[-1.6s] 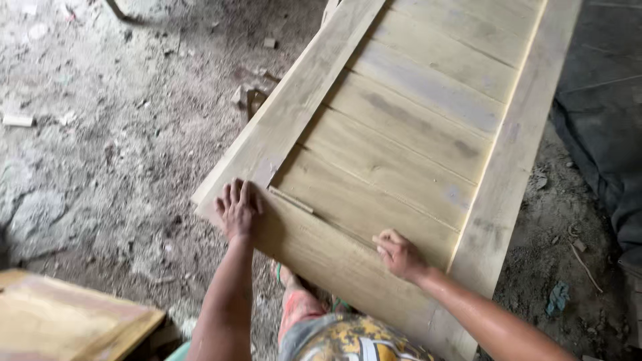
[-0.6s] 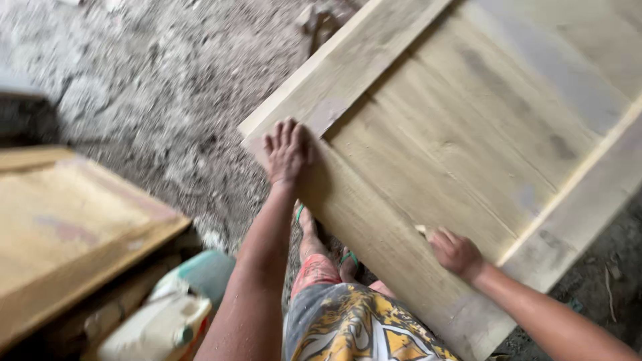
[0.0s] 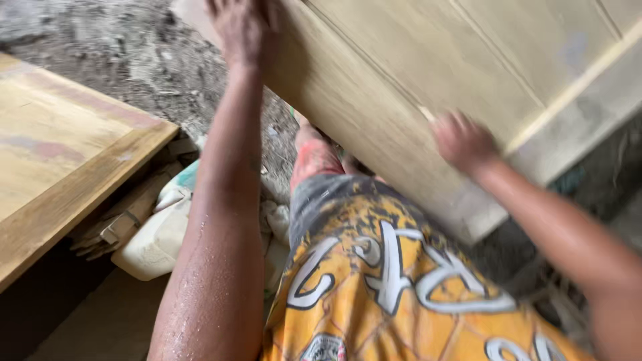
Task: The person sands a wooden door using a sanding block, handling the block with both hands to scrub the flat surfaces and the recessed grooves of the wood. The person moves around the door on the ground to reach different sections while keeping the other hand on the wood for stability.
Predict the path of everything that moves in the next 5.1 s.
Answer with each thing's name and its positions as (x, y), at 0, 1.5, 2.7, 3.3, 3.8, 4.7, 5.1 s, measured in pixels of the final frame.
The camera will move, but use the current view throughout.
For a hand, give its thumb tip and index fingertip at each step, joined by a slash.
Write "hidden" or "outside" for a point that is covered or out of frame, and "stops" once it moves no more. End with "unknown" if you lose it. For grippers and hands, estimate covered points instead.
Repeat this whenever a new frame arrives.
thin wooden sanding block: (433, 121) (413, 97) (341, 42) (433, 124) (377, 75) (436, 129) (453, 146)
right hand: (431, 123)/(438, 122) (411, 108)/(414, 101) (339, 39)/(349, 41) (428, 120)/(440, 126) (380, 79)/(388, 80) (431, 129)/(443, 132) (462, 160)/(463, 146)

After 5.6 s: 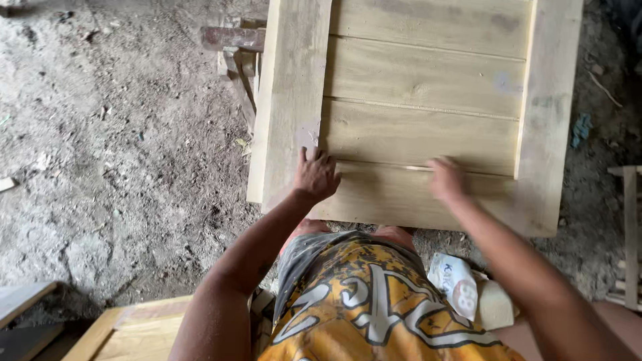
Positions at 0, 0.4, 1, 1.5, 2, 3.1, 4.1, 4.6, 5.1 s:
thin wooden sanding block: (423, 168) (375, 165) (431, 172) (414, 170) (410, 170) (344, 164) (368, 166) (413, 170) (482, 182)
left hand: (341, 176)/(331, 164) (323, 174)/(326, 158) (320, 170)/(325, 156) (301, 179)/(301, 153) (293, 183)/(294, 157) (298, 180)/(298, 158) (326, 171)/(327, 144) (382, 175)/(380, 169) (393, 182)/(380, 172)
right hand: (436, 172)/(430, 165) (398, 170)/(393, 164) (432, 174)/(427, 165) (415, 174)/(408, 164) (407, 174)/(406, 167) (361, 169)/(364, 159) (383, 179)/(383, 165) (433, 180)/(432, 171) (492, 184)/(493, 180)

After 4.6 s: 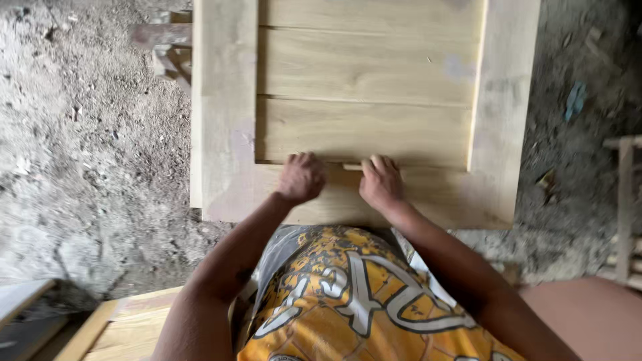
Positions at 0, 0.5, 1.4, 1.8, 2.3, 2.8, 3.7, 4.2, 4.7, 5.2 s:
thin wooden sanding block: (356, 166) (426, 174) (508, 223) (497, 260) (432, 140) (367, 159) (357, 172) (266, 170) (413, 137) (351, 152)
left hand: (320, 176)/(319, 169) (333, 182)/(321, 172) (398, 199)/(412, 173) (441, 195)/(454, 172) (329, 179)/(322, 169) (254, 123)/(239, 98) (247, 186)/(214, 180) (256, 193)/(228, 184) stops
right hand: (377, 176)/(375, 166) (437, 176)/(437, 173) (488, 216)/(501, 216) (488, 259)/(491, 251) (443, 142)/(440, 141) (378, 164)/(371, 156) (362, 175)/(354, 166) (279, 173)/(286, 169) (432, 145)/(412, 147) (369, 157)/(362, 152)

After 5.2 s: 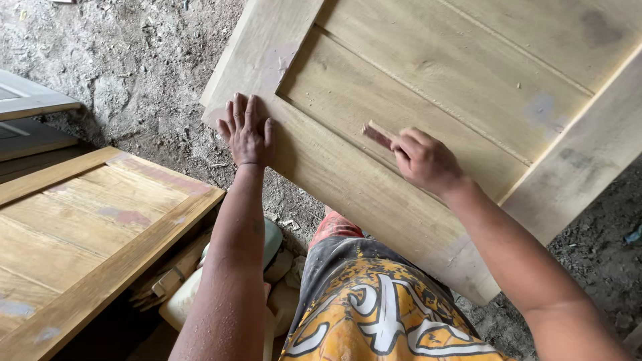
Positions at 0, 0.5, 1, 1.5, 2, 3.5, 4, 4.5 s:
thin wooden sanding block: (384, 137) (324, 121) (330, 126) (314, 118) (326, 125) hidden (366, 154) (377, 167)
left hand: (271, 121)/(250, 95) (270, 99)/(251, 94) (269, 100)/(247, 93) (269, 103)/(249, 97) (268, 101)/(247, 96) (264, 113)/(245, 106) (270, 104)/(250, 98) (266, 106)/(250, 98)
right hand: (399, 152)/(394, 144) (332, 131)/(332, 120) (343, 144)/(343, 136) (328, 131)/(328, 130) (335, 136)/(333, 131) (326, 139)/(327, 134) (366, 161)/(359, 149) (379, 168)/(370, 156)

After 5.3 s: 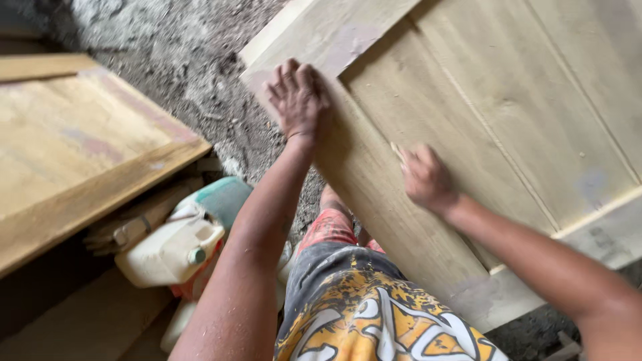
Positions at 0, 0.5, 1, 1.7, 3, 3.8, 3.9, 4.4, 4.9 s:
thin wooden sanding block: (400, 155) (429, 204) (348, 86) (343, 85) (463, 249) (462, 243) (446, 215) (416, 180) (387, 146)
left hand: (316, 81)/(309, 66) (317, 80)/(310, 66) (301, 72)/(292, 50) (303, 87)/(300, 62) (327, 83)/(310, 65) (335, 80)/(310, 65) (334, 76)/(308, 61) (328, 76)/(305, 60) (328, 79)/(304, 65)
right hand: (406, 165)/(400, 150) (430, 209)/(429, 200) (363, 107)/(361, 103) (356, 106)/(357, 105) (460, 251)/(459, 244) (462, 244)/(460, 236) (448, 222)/(446, 214) (394, 152)/(395, 147) (392, 152)/(391, 149)

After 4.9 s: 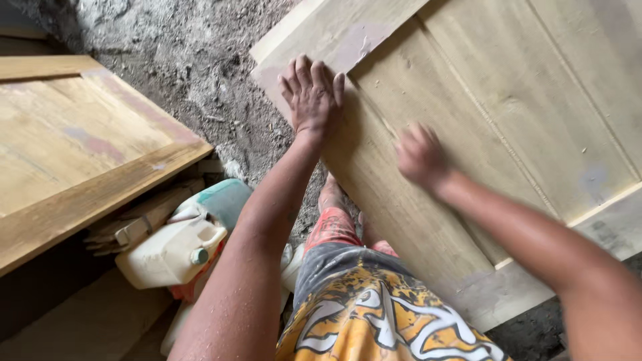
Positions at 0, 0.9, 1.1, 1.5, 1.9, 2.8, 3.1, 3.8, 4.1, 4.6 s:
thin wooden sanding block: (398, 143) (360, 95) (381, 119) (427, 172) (379, 122) (427, 176) (438, 192) (462, 229) (358, 91) (468, 238)
right hand: (403, 149)/(401, 146) (366, 106)/(369, 104) (389, 129)/(393, 130) (431, 186)/(431, 175) (383, 123)/(388, 122) (430, 190)/(437, 192) (439, 201)/(440, 201) (458, 229)/(460, 230) (369, 103)/(372, 105) (468, 245)/(469, 243)

